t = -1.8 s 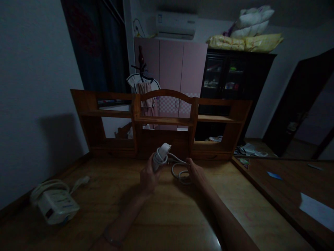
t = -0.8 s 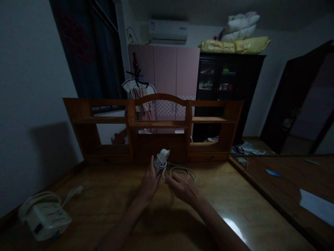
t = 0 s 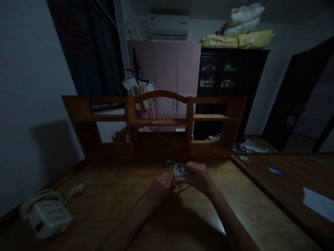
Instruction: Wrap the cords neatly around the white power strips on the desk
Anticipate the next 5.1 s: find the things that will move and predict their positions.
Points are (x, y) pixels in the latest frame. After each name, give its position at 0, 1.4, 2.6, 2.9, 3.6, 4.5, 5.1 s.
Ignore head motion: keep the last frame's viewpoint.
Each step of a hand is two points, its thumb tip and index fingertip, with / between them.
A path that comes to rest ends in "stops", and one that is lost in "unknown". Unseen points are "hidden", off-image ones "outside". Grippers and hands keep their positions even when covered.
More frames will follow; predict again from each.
white power strip with grey-white cord: (176, 176) (146, 164) (173, 182) (181, 187) (179, 179) (161, 162) (175, 173)
left hand: (175, 184)/(177, 167) (151, 161)/(142, 156) (177, 190)/(176, 173) (180, 199)/(180, 182) (174, 187)/(172, 170) (164, 168)/(155, 157) (176, 186)/(174, 166)
right hand: (178, 180)/(186, 175) (172, 179)/(172, 175) (177, 177)/(173, 174) (181, 174)/(183, 172) (186, 172)/(188, 179) (172, 182)/(166, 179) (173, 179)/(175, 179)

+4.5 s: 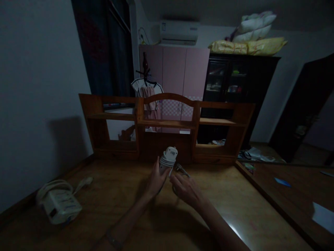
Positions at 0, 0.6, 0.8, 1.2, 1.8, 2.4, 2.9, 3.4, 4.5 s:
white power strip with grey-white cord: (166, 162) (179, 174) (185, 185) (195, 202) (175, 169) (163, 162) (177, 174) (192, 197) (160, 161)
left hand: (168, 168)/(161, 157) (179, 187)/(179, 167) (180, 186)/(184, 171) (191, 216)/(193, 185) (177, 178)/(167, 160) (166, 168)/(154, 156) (176, 185)/(173, 164) (188, 209)/(187, 178) (163, 168)/(155, 154)
right hand: (176, 183)/(171, 180) (178, 179)/(179, 179) (184, 179)/(188, 175) (189, 183)/(193, 181) (181, 173)/(184, 175) (183, 175)/(187, 176) (178, 182)/(183, 182) (190, 177)/(195, 175) unknown

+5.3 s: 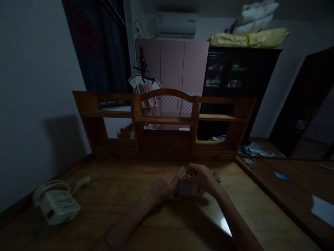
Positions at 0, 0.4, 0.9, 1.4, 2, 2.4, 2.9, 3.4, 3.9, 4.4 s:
white power strip with grey-white cord: (185, 188) (192, 200) (192, 201) (178, 171) (164, 163) (164, 167) (173, 176) (170, 165) (184, 164) (239, 178)
left hand: (179, 200)/(183, 169) (185, 212)/(189, 176) (185, 214)/(190, 178) (179, 184)/(174, 164) (168, 167)/(159, 158) (162, 164)/(162, 162) (173, 171)/(174, 169) (171, 170)/(166, 160) (165, 164)/(171, 159) (170, 169)/(170, 163)
right hand: (183, 179)/(187, 175) (187, 182)/(190, 179) (187, 181)/(189, 181) (181, 174)/(181, 176) (173, 179)/(172, 167) (173, 176)/(173, 164) (179, 169)/(178, 165) (173, 176)/(181, 158) (184, 169)/(195, 153) (236, 176)/(245, 164)

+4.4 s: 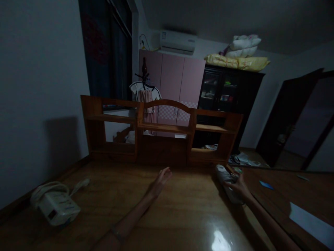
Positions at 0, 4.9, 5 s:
off-white power strip with cream cord: (56, 206) (187, 180) (185, 180)
left hand: (169, 173)/(169, 168) (179, 192)/(189, 181) (180, 192)/(184, 174)
right hand: (226, 182)/(234, 171) (190, 174)/(187, 165) (190, 175)/(187, 166)

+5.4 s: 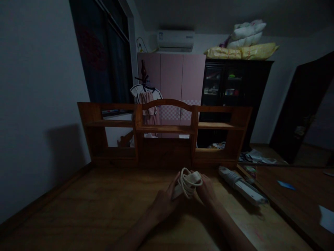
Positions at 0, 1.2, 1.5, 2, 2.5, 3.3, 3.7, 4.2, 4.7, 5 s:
off-white power strip with cream cord: (184, 185) (170, 180) (168, 180) (170, 180) (185, 187) (174, 183) (170, 184) (151, 172) (171, 178) (180, 187)
left hand: (182, 196)/(179, 173) (172, 181)/(169, 178) (171, 179)/(169, 178) (173, 180)/(171, 177) (183, 197)/(177, 174) (170, 191)/(168, 172) (162, 192)/(165, 176) (158, 171)/(156, 173) (172, 184)/(167, 171) (176, 196)/(177, 176)
right hand: (196, 181)/(190, 179) (195, 176)/(200, 183) (190, 177)/(195, 184) (190, 178)/(193, 180) (197, 171)/(185, 179) (187, 178)/(193, 165) (189, 176)/(194, 164) (192, 175)/(193, 169) (180, 187)/(178, 184) (187, 180)/(183, 180)

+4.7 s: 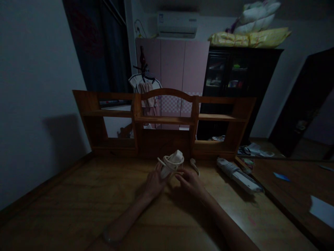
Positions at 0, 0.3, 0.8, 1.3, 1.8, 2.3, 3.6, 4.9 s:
off-white power strip with cream cord: (169, 167) (178, 175) (166, 165) (170, 167) (174, 169) (179, 176) (166, 166) (172, 174)
left hand: (171, 173)/(166, 161) (174, 183)/(175, 165) (168, 171)/(163, 159) (171, 172)/(165, 157) (175, 176)/(168, 157) (172, 185)/(178, 165) (164, 175)/(163, 161) (177, 178)/(178, 170)
right hand: (178, 176)/(177, 173) (185, 169)/(181, 169) (205, 159)/(205, 160) (182, 169)/(177, 168) (191, 163)/(186, 160) (197, 160)/(194, 160) (210, 156)/(199, 158) (186, 167)/(181, 163)

